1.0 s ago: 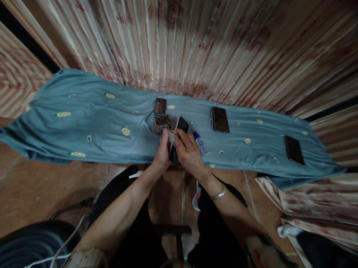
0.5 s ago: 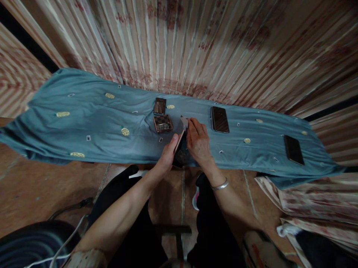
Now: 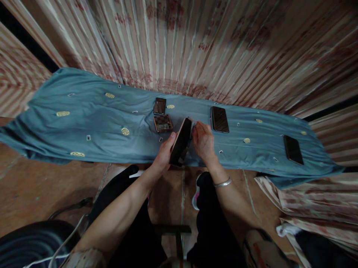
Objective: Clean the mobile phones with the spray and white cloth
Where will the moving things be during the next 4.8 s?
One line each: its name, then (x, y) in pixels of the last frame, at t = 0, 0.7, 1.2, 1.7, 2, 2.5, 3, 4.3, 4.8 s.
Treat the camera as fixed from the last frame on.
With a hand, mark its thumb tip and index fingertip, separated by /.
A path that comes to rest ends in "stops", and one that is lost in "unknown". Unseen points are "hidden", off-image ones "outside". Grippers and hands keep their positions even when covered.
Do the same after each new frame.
black smartphone: hidden (180, 140) (174, 134) (164, 128) (162, 126) (163, 127) (166, 129) (176, 129) (180, 147)
small white cloth: (193, 127) (192, 130) (182, 138) (171, 149) (167, 154) (171, 150) (167, 149) (167, 138) (181, 125)
right hand: (194, 128)/(189, 127) (192, 127)/(190, 131) (183, 134)/(186, 142) (171, 146)/(174, 152) (169, 151)/(170, 156) (170, 151)/(174, 155) (165, 152)/(168, 156) (169, 141)/(163, 138) (182, 129)/(177, 126)

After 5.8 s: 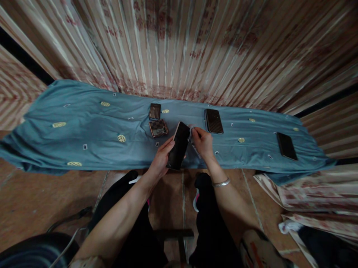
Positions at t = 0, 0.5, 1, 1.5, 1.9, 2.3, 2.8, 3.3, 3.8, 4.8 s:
black smartphone: (179, 146) (173, 140) (162, 134) (161, 134) (160, 134) (160, 134) (160, 136) (163, 137) (173, 146) (178, 153)
small white cloth: (191, 134) (184, 142) (173, 154) (170, 164) (172, 151) (168, 150) (159, 151) (157, 152) (167, 140) (179, 129)
left hand: (177, 140)/(179, 135) (170, 136)/(172, 132) (157, 128)/(161, 127) unknown
right hand: (192, 128)/(189, 134) (183, 133)/(187, 143) (171, 146)/(175, 154) (168, 155)/(171, 163) (172, 155)/(171, 155) (171, 156)/(166, 153) (162, 155)/(159, 155) (162, 155)/(155, 151) (171, 144)/(164, 138) (184, 133)/(178, 130)

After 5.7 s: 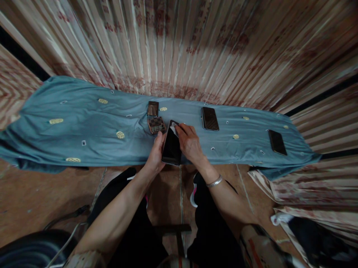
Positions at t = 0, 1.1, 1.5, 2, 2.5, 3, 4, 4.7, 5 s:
black smartphone: (172, 143) (165, 133) (168, 134) (172, 139) (175, 148) (176, 146) (170, 137) (160, 132) (160, 131)
small white cloth: (174, 129) (155, 153) (157, 152) (165, 137) (179, 126) (186, 129) (180, 137) (170, 154) (170, 153)
left hand: (162, 130)/(176, 129) (148, 127)/(164, 122) (151, 128)/(170, 126) (161, 131)/(173, 128) (172, 131)/(184, 133) (170, 130)/(183, 133) (157, 124)/(170, 123) (144, 121)/(159, 120) (143, 121)/(159, 120)
right hand: (180, 134)/(172, 126) (165, 159)/(153, 153) (165, 156)/(154, 150) (172, 143)/(162, 136) (185, 132)/(178, 123) (189, 130)/(182, 129) (181, 136)/(178, 137) (171, 151)/(168, 151) (171, 152)/(168, 147)

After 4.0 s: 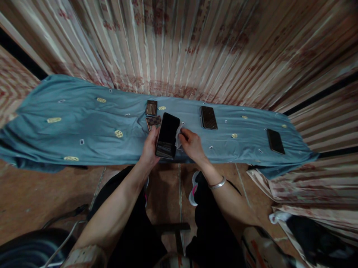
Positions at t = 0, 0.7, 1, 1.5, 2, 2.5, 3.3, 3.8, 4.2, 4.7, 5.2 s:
black smartphone: (168, 136) (159, 130) (158, 129) (160, 131) (163, 132) (169, 134) (176, 148) (175, 147) (177, 149) (175, 145) (177, 149)
small white cloth: (178, 136) (168, 153) (169, 151) (163, 145) (157, 147) (161, 140) (176, 127) (173, 132) (177, 128) stops
left hand: (155, 123)/(168, 121) (142, 120)/(157, 119) (141, 120)/(157, 119) (140, 121)/(158, 119) (145, 125)/(163, 121) (153, 128)/(169, 123) (166, 130)/(180, 129) (165, 130)/(180, 130) (169, 130)/(182, 130) (163, 129)/(178, 129) (168, 130)/(181, 130)
right hand: (179, 135)/(176, 136) (169, 149)/(166, 150) (169, 150)/(166, 146) (167, 151)/(161, 146) (161, 153)/(154, 148) (168, 145)/(159, 139) (181, 131)/(175, 127) (178, 136)/(173, 130) (182, 132)/(176, 127) (186, 131)/(181, 127) (183, 130)/(177, 127)

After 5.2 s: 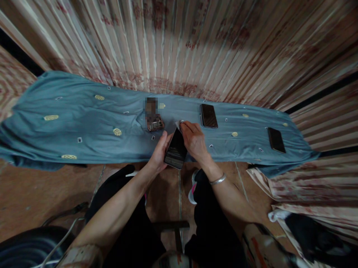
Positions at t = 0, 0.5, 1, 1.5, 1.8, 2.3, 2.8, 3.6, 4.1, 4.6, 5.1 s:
black smartphone: (176, 147) (174, 142) (176, 148) (177, 147) (175, 146) (175, 144) (171, 140) (170, 139) (172, 140) stops
small white cloth: (178, 125) (182, 125) (176, 126) (178, 126) (175, 128) (180, 125) (175, 130) (174, 132) (179, 128) (176, 131) (172, 133)
left hand: (167, 128)/(181, 128) (161, 127)/(175, 125) (168, 128)/(180, 129) (167, 128)/(180, 129) (166, 127)/(180, 128) (163, 126)/(178, 127) (157, 124)/(174, 125) (154, 124)/(171, 123) (156, 124)/(174, 125) (158, 123)/(174, 125) (160, 124)/(176, 126)
right hand: (183, 129)/(176, 125) (185, 129)/(180, 126) (181, 131)/(175, 126) (183, 129)/(177, 126) (181, 132)/(175, 128) (183, 130)/(177, 126) (180, 134)/(173, 128) (179, 136)/(173, 131) (183, 133)/(177, 128) (180, 136)/(173, 130) (177, 139)/(170, 133)

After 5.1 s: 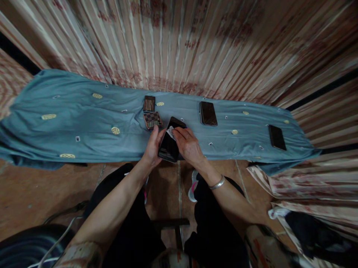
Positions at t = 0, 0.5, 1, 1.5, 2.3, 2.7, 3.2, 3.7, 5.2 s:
black smartphone: (171, 139) (174, 143) (174, 143) (174, 140) (174, 139) (173, 139) (171, 138) (169, 136) (166, 133)
left hand: (158, 122)/(175, 125) (161, 124)/(177, 126) (163, 125)/(178, 126) (161, 124)/(177, 125) (162, 122)/(176, 126) (161, 123)/(176, 125) (158, 120)/(172, 123) (153, 121)/(170, 121) (148, 121)/(167, 120)

